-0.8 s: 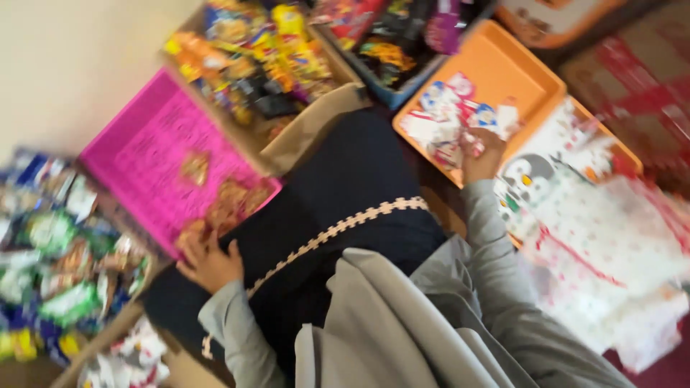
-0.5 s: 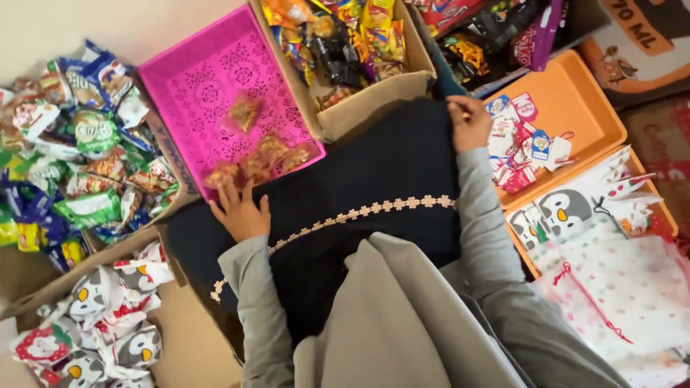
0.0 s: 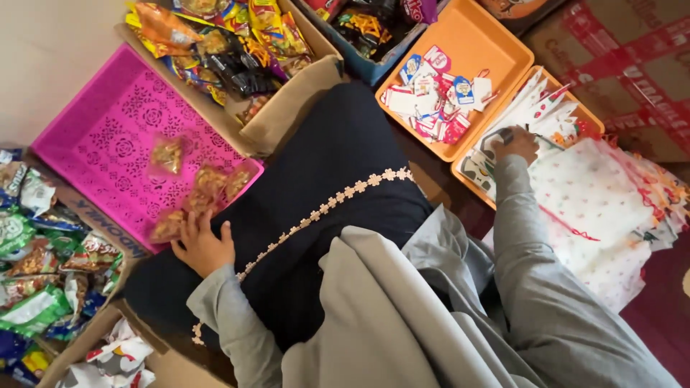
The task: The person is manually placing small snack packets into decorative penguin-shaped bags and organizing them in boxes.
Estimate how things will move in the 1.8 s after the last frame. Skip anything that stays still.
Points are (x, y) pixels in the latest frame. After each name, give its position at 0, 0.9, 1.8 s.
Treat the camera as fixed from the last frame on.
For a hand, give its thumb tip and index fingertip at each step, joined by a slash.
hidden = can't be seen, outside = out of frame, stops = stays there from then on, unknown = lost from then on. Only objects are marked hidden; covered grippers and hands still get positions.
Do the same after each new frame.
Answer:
white penguin-print bag: (511, 134) (490, 60) (473, 151)
left hand: (228, 223)/(209, 212) (107, 348)/(106, 351) (141, 360)/(137, 343)
right hand: (490, 141)/(510, 131) (479, 86)/(492, 60) (475, 140)/(487, 124)

